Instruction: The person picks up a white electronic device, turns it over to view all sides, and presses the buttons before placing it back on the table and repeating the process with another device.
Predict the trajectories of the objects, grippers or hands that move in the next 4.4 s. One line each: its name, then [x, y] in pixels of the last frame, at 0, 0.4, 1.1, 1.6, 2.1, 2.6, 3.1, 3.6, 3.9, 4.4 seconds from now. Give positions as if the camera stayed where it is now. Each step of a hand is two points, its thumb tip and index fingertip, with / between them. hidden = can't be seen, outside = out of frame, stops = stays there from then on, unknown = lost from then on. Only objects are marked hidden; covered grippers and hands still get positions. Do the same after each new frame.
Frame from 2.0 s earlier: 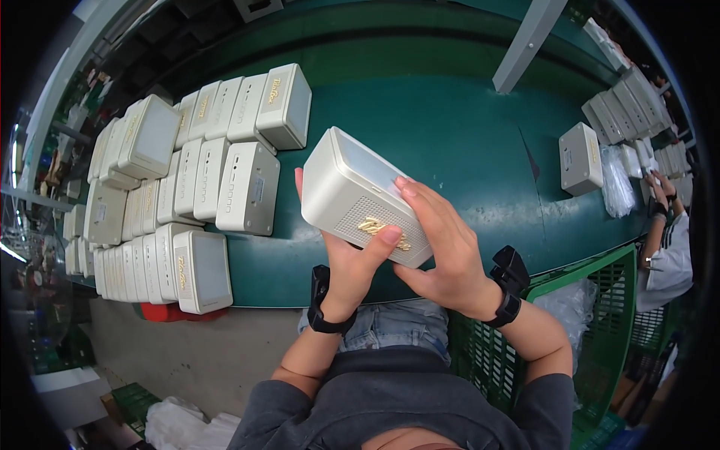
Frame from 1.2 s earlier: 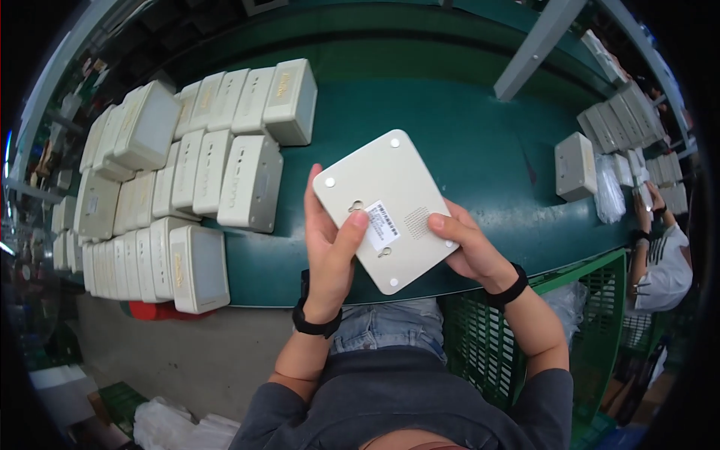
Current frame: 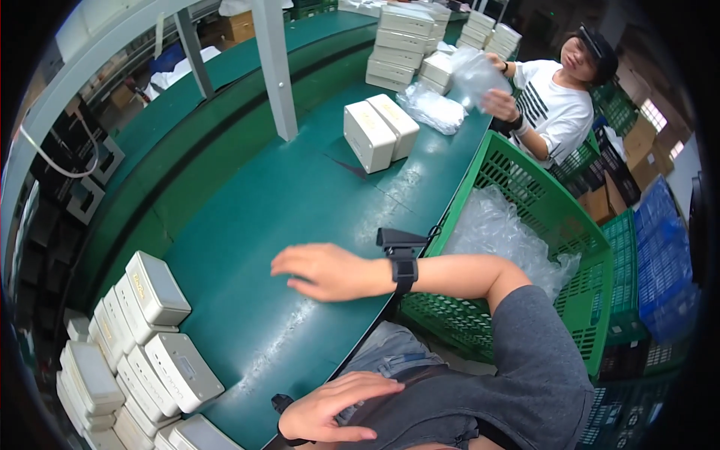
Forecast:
left hand: [373, 445]/[395, 392] outside/[345, 432] outside outside outside/[193, 441] outside unknown
right hand: [293, 281]/[277, 266] [289, 311]/[280, 309] [288, 311]/[281, 310] unknown

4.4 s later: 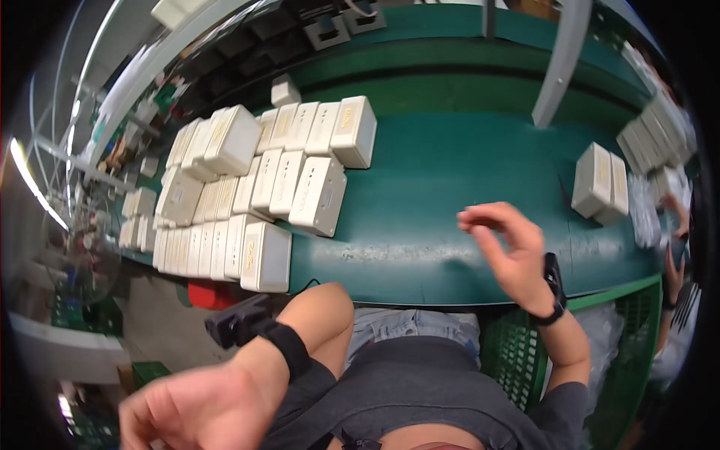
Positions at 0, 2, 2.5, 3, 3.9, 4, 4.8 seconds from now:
white speaker with gold logo: [286, 91] [286, 91] [286, 91] [286, 91] [330, 69] [360, 60] [424, 263]

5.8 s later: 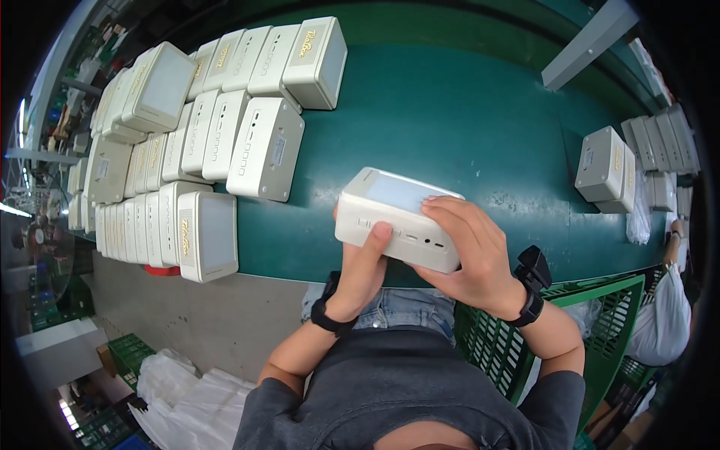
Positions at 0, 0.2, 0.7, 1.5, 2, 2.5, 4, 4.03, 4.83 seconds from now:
white speaker with gold logo: [399, 219] [406, 211] [400, 210] [401, 240] [373, 240] [366, 238] [372, 185] [377, 185] [370, 172]
left hand: [381, 233]/[363, 191] [382, 216]/[368, 177] [397, 223]/[342, 171] [393, 274]/[383, 216] [372, 274]/[374, 232] [362, 275]/[361, 236] [372, 218]/[385, 154] [378, 217]/[392, 153] [384, 217]/[403, 159]
right hand: [422, 256]/[432, 206] [439, 258]/[460, 176] [428, 262]/[435, 195] [441, 273]/[434, 195] [416, 267]/[401, 230] [409, 270]/[396, 238] [441, 254]/[443, 240] [442, 254]/[445, 241] [427, 250]/[431, 243]

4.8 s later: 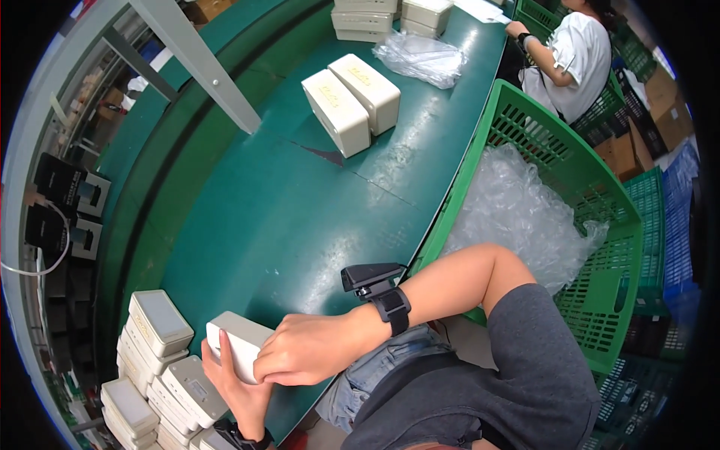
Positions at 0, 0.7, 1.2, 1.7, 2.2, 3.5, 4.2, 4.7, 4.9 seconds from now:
white speaker with gold logo: [242, 344] [257, 342] [242, 364] [249, 369] [276, 360] [278, 359] [268, 349] [267, 332] [248, 341]
left hand: [273, 360]/[235, 328] [290, 360]/[255, 329] [210, 373]/[225, 333] [231, 359]/[243, 326] [251, 366]/[260, 340] [301, 376]/[268, 368] [267, 380]/[235, 355] [236, 350]/[260, 308] [226, 358]/[241, 313]
right hand: [277, 379]/[274, 373] [270, 372]/[265, 367] [260, 328]/[245, 308] [287, 369]/[238, 319] [303, 366]/[250, 360] [308, 356]/[269, 360] [298, 346]/[247, 303] [289, 346]/[243, 333] [293, 370]/[232, 349]

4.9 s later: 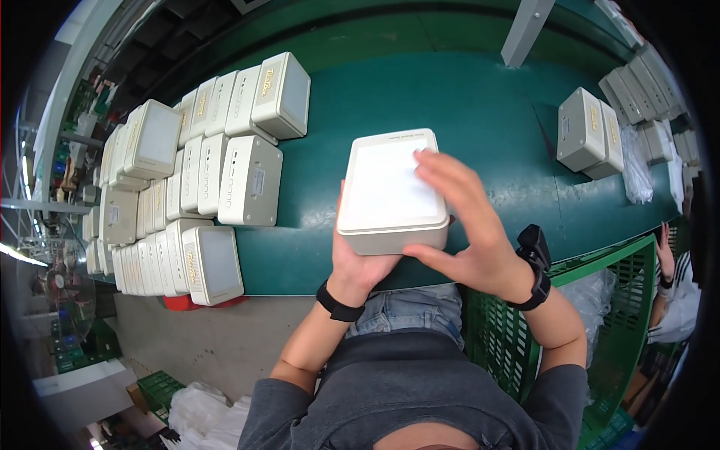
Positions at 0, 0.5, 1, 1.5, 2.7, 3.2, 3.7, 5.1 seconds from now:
white speaker with gold logo: [581, 129] [581, 129] [581, 129] [581, 129] [581, 129] [581, 129] [618, 129] [616, 133]
white speaker with gold logo: [393, 191] [376, 199] [351, 179] [374, 206] [384, 190] [538, 106] [592, 133] [595, 130]
white speaker with gold logo: [610, 142] [610, 142] [610, 142] [610, 142] [610, 142] [610, 142] [636, 144] [630, 139]
left hand: [338, 183]/[390, 164] [362, 198]/[407, 176] [383, 229]/[267, 180] [390, 246]/[416, 240] [355, 214]/[316, 175] [389, 243]/[398, 207] [355, 229]/[359, 198] [369, 252]/[362, 180]
right hand: [410, 256]/[411, 184] [416, 257]/[437, 155] [436, 247]/[470, 139] [411, 272]/[428, 158] [411, 233]/[421, 173] [540, 123]/[564, 120] [593, 141]/[611, 141] [396, 249]/[386, 228]

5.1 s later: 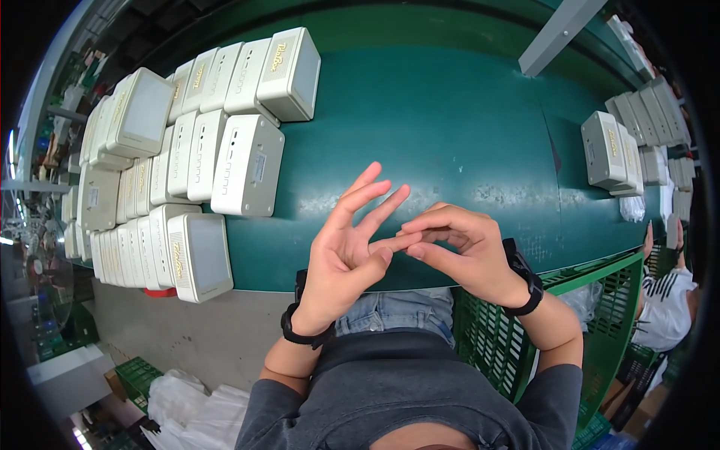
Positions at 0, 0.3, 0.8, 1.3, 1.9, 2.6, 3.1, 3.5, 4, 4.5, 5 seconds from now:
white speaker with gold logo: [248, 164] [248, 164] [248, 164] [294, 181] [399, 196] [383, 212] [371, 222] [343, 226] [335, 212] [337, 214] [239, 221]
left hand: [384, 255]/[386, 177] [392, 257]/[397, 189] [241, 185]/[220, 159] [292, 217]/[253, 178] [380, 261]/[282, 163] [337, 251]/[290, 169] [264, 211]/[325, 170] [309, 208]/[364, 184] [307, 185]/[380, 167] [313, 190]/[373, 160] [213, 194]/[274, 155]
right hand: [413, 253]/[406, 231] [415, 256]/[410, 240] [426, 242]/[420, 255] [407, 234]/[401, 196] [416, 222]/[447, 162] [409, 263]/[444, 159] [421, 281]/[463, 155] [417, 284]/[455, 180] [433, 271]/[476, 178] [408, 277]/[423, 207] [380, 296]/[372, 243]

